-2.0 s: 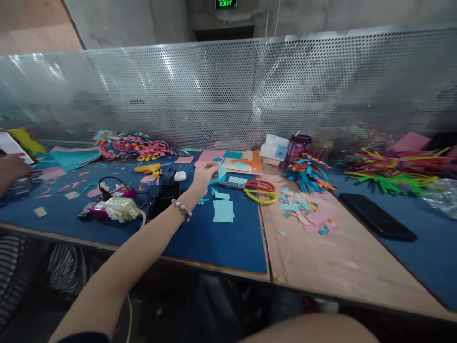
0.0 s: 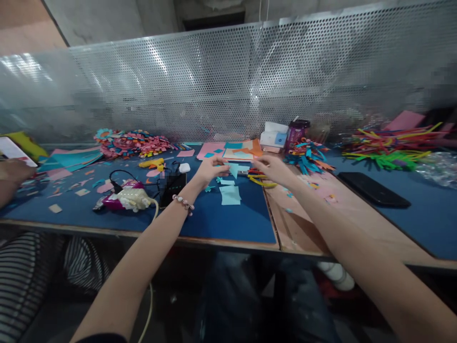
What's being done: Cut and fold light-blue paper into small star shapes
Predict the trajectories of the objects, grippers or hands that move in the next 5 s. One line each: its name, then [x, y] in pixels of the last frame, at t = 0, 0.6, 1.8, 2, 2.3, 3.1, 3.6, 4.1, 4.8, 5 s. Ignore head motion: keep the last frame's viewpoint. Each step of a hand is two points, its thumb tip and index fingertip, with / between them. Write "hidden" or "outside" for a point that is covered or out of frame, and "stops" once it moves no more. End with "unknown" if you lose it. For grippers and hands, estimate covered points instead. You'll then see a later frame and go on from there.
small light-blue paper piece: [233, 170] [237, 170] [235, 165] [234, 166] [240, 161] [239, 165] stops
left hand: [231, 167]/[227, 163] [237, 166]/[235, 173] [233, 170]/[232, 167] [232, 165]/[233, 165] [238, 172]/[234, 165] stops

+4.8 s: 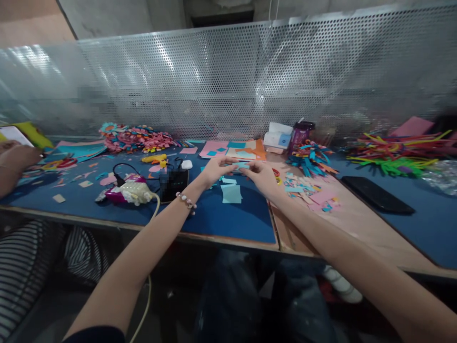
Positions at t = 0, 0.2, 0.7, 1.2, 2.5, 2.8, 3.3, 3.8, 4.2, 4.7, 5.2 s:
left hand: [238, 167]/[239, 162] [239, 166]/[239, 161] [239, 166]/[238, 162] [240, 166]/[238, 162] [238, 167]/[236, 165] [238, 169]/[238, 165] [240, 174]/[236, 173] [240, 173]/[236, 173] [239, 173]/[236, 172] stops
right hand: [241, 169]/[244, 169] [242, 168]/[244, 170] [242, 167]/[246, 169] [242, 167]/[245, 169] [241, 168]/[246, 168] [240, 169]/[246, 169] [239, 173]/[243, 175] [240, 171]/[242, 178] [239, 173]/[241, 180] stops

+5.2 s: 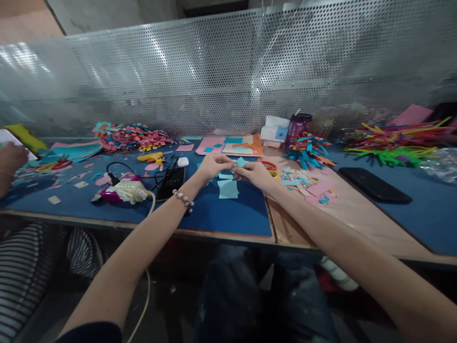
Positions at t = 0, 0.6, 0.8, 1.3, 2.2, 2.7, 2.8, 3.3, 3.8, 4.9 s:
left hand: [236, 165]/[234, 164] [237, 165]/[234, 165] [236, 165]/[233, 165] [237, 163]/[233, 167] [234, 157]/[233, 166] [232, 155]/[234, 168] [233, 156]/[234, 168] [233, 168]/[235, 168] [235, 166]/[232, 166] [236, 161]/[236, 158]
right hand: [233, 168]/[235, 176] [233, 171]/[235, 179] [234, 168]/[237, 177] [237, 169]/[242, 178] [237, 168]/[244, 175] [238, 168]/[243, 177] [238, 169]/[243, 177] [238, 170]/[242, 177] [242, 169]/[240, 169] [240, 164]/[238, 165]

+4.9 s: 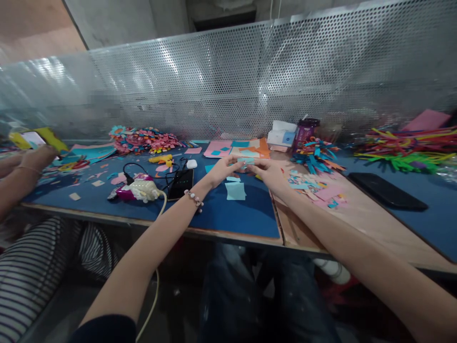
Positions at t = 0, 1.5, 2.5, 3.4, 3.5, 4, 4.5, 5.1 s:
left hand: [244, 164]/[244, 161] [245, 166]/[246, 163] [245, 166]/[246, 163] [247, 170]/[247, 166] [247, 170]/[247, 166] [247, 169]/[246, 166] [247, 166]/[248, 171] [247, 169]/[246, 171]
right hand: [248, 167]/[246, 168] [248, 166]/[252, 163] [246, 168]/[246, 175] [244, 173]/[245, 178] [243, 174]/[245, 179] [245, 173]/[247, 176] [250, 166]/[249, 166] [252, 173]/[246, 164]

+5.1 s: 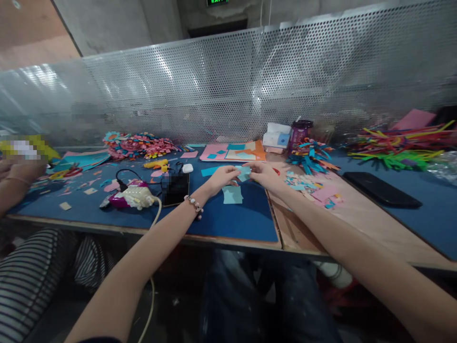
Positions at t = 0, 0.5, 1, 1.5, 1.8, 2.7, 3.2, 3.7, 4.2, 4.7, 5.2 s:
small light-blue paper piece: [243, 173] [241, 168] [236, 167] [236, 168] [236, 167] [239, 168] [239, 165] [242, 164] [242, 166] stops
left hand: [243, 172]/[242, 174] [244, 169]/[242, 173] [236, 161]/[239, 166] [239, 170]/[240, 171] [241, 169]/[241, 172] [241, 169]/[238, 165] [242, 172]/[241, 166] [240, 172]/[239, 157] [240, 171]/[240, 162] [242, 171]/[240, 159] [244, 171]/[235, 157]
right hand: [248, 176]/[242, 167] [245, 169]/[245, 171] [244, 172]/[238, 166] [244, 168]/[241, 169] [241, 170]/[240, 172] [245, 169]/[244, 172] [245, 165]/[245, 171] [243, 169]/[245, 175] [243, 169]/[247, 175] [245, 165]/[245, 168] [245, 167]/[244, 169]

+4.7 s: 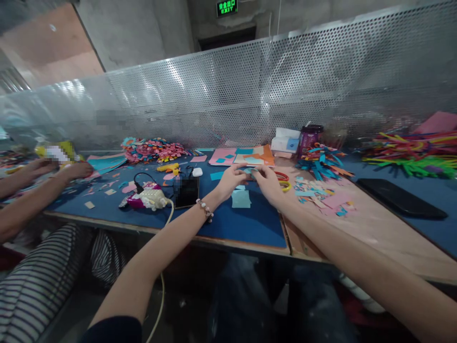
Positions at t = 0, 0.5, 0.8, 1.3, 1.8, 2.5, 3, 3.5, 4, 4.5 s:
left hand: [250, 177]/[248, 165] [252, 177]/[243, 163] [249, 176]/[252, 171] [248, 173]/[249, 171] [246, 169]/[246, 167] [248, 173]/[248, 173] [245, 172]/[244, 173] [243, 169]/[244, 171] [243, 170]/[244, 171] [251, 175]/[250, 175]
right hand: [253, 170]/[253, 173] [253, 172]/[252, 174] [254, 172]/[255, 176] [251, 173]/[252, 173] [250, 171]/[253, 174] [251, 171]/[252, 172] [249, 174]/[247, 173] [246, 185]/[242, 176] [252, 180]/[246, 174] [252, 172]/[251, 174]

